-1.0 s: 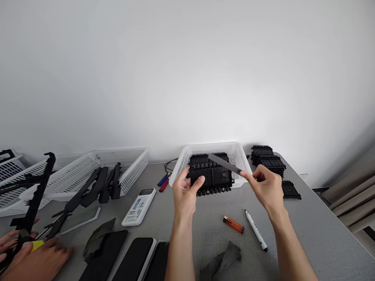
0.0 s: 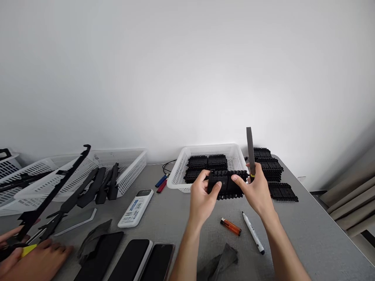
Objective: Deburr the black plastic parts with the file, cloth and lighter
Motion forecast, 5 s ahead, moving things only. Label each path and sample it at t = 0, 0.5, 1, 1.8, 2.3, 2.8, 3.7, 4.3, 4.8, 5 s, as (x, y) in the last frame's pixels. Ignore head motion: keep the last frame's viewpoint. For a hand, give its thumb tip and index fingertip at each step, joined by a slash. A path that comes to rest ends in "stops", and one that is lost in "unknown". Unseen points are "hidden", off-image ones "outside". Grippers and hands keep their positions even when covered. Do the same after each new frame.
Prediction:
black ribbed plastic plate: (227, 184) (219, 178) (218, 181) (222, 189) (214, 188) (213, 187) (209, 177) (223, 175) (218, 174) (218, 172)
flat file with yellow and black handle: (253, 172) (251, 173) (249, 174) (247, 172) (231, 185) (229, 186) (243, 175) (252, 176) (244, 178) (248, 170)
left hand: (222, 180)/(217, 177) (213, 176)/(204, 167) (209, 171)/(205, 164) (222, 182)/(217, 175) (214, 177)/(205, 172) (213, 177)/(204, 171) (208, 174)/(200, 172) (213, 176)/(212, 168) (211, 174)/(210, 172) (209, 175)/(210, 171)
right hand: (234, 175)/(245, 167) (239, 176)/(240, 178) (233, 178)/(238, 184) (243, 174)/(240, 181) (228, 183)/(236, 199) (227, 183)/(235, 199) (241, 174)/(239, 187) (240, 173)/(244, 180) (235, 176)/(235, 183) (247, 170)/(244, 179)

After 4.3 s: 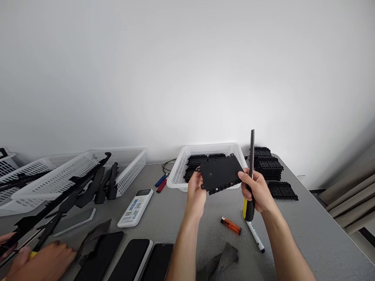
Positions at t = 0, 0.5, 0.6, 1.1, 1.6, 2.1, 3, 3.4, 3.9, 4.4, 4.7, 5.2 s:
black ribbed plastic plate: (221, 173) (217, 172) (217, 171) (217, 168) (219, 171) (218, 170) (209, 173) (207, 173) (220, 173) (231, 172) (226, 179) (211, 181)
flat file with yellow and black handle: (251, 175) (243, 176) (247, 169) (240, 181) (239, 183) (241, 182) (249, 181) (249, 180) (236, 180) (253, 174) (253, 180) (241, 184)
left hand: (212, 174)/(211, 167) (209, 172)/(209, 171) (207, 174)/(208, 170) (209, 179)/(207, 162) (212, 181)/(210, 164) (210, 180)/(208, 167) (202, 175)/(200, 167) (200, 175)/(198, 169) (219, 179)/(217, 174) (246, 205)/(242, 177) (222, 175)/(206, 167) (210, 181)/(195, 177)
right hand: (239, 172)/(243, 178) (234, 174)/(234, 182) (246, 168)/(243, 177) (236, 179)/(255, 189) (231, 181)/(252, 189) (234, 180)/(253, 188) (243, 179)/(262, 187) (244, 178)/(263, 186) (227, 180)/(226, 166) (238, 177)/(235, 169) (234, 184)/(229, 174) (236, 186)/(230, 178)

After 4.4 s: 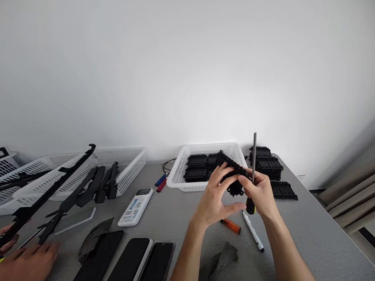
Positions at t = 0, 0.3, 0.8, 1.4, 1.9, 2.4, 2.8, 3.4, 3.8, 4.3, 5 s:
black ribbed plastic plate: (231, 172) (226, 179) (211, 180) (211, 187) (211, 186) (210, 187) (213, 186) (216, 186) (220, 187) (224, 178) (215, 174)
flat file with yellow and black handle: (253, 174) (253, 179) (241, 184) (237, 190) (239, 190) (238, 190) (250, 179) (248, 180) (244, 178) (250, 173) (244, 175)
left hand: (246, 205)/(242, 177) (222, 175)/(206, 167) (210, 181)/(195, 177) (208, 185)/(196, 182) (208, 184)/(194, 182) (208, 185)/(193, 183) (211, 184)/(196, 183) (212, 186)/(202, 186) (212, 185)/(207, 190) (218, 191)/(220, 176) (213, 175)/(205, 167)
right hand: (238, 176)/(235, 169) (234, 184)/(229, 174) (236, 186)/(231, 178) (231, 188)/(238, 197) (234, 189)/(240, 196) (234, 190)/(241, 197) (242, 180)/(250, 192) (234, 186)/(242, 190) (231, 182)/(241, 187) (239, 173)/(239, 167) (233, 176)/(235, 171)

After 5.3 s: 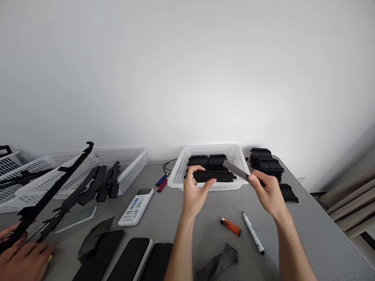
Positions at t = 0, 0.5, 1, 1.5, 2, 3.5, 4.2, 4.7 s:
black ribbed plastic plate: (214, 176) (216, 181) (216, 181) (209, 179) (211, 178) (217, 181) (207, 170) (207, 169)
flat file with yellow and black handle: (251, 180) (246, 188) (246, 188) (253, 187) (254, 187) (245, 181) (253, 191) (272, 223)
left hand: (214, 177)/(204, 171) (210, 181)/(208, 178) (210, 181)/(206, 179) (210, 180)/(201, 176) (210, 180)/(200, 177) (217, 182)/(206, 175) (202, 170)/(203, 165) (200, 169)/(199, 163)
right hand: (248, 176)/(255, 190) (236, 186)/(245, 193) (237, 185)/(246, 195) (243, 185)/(253, 194) (246, 185)/(255, 194) (231, 186)/(241, 186) (247, 190)/(245, 187) (268, 222)/(266, 218)

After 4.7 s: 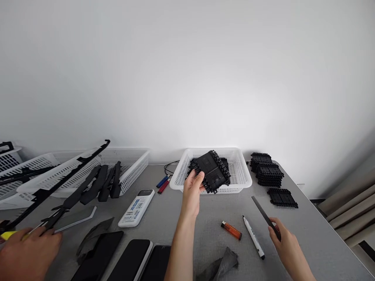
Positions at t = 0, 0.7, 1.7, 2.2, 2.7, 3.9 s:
black ribbed plastic plate: (211, 172) (216, 173) (217, 172) (219, 171) (214, 169) (214, 184)
dark grey cloth: (220, 266) (220, 266) (220, 266) (220, 266) (218, 267) (239, 177)
left hand: (205, 171)/(203, 165) (207, 172)/(208, 163) (208, 172)/(207, 171) (212, 173)/(219, 169) (208, 171)/(213, 167) (204, 172)/(213, 170)
right hand: (269, 226)/(267, 223) (270, 223)/(265, 220) (232, 181)/(225, 179) (231, 187)/(227, 180) outside (240, 171)/(233, 169)

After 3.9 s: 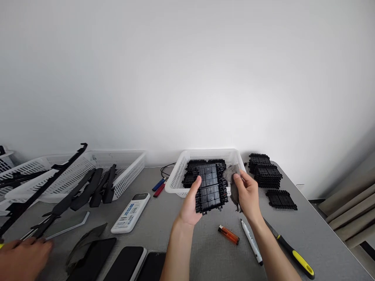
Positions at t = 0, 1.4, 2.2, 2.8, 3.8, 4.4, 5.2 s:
black ribbed plastic plate: (210, 187) (211, 184) (212, 185) (213, 186) (218, 190) (208, 180) (219, 188)
dark grey cloth: (234, 182) (233, 178) (231, 177) (237, 177) (235, 177) (225, 193) (233, 175)
left hand: (200, 175)/(210, 173) (197, 170)/(213, 170) (198, 171)/(210, 169) (200, 171)/(212, 170) (213, 177)/(219, 173) (195, 169)/(210, 167) (211, 175)/(220, 171)
right hand: (236, 174)/(229, 171) (230, 183)/(223, 167) (232, 189)/(221, 171) (238, 183)/(231, 169) (233, 187)/(227, 172) (226, 203)/(216, 191) (235, 185)/(226, 171)

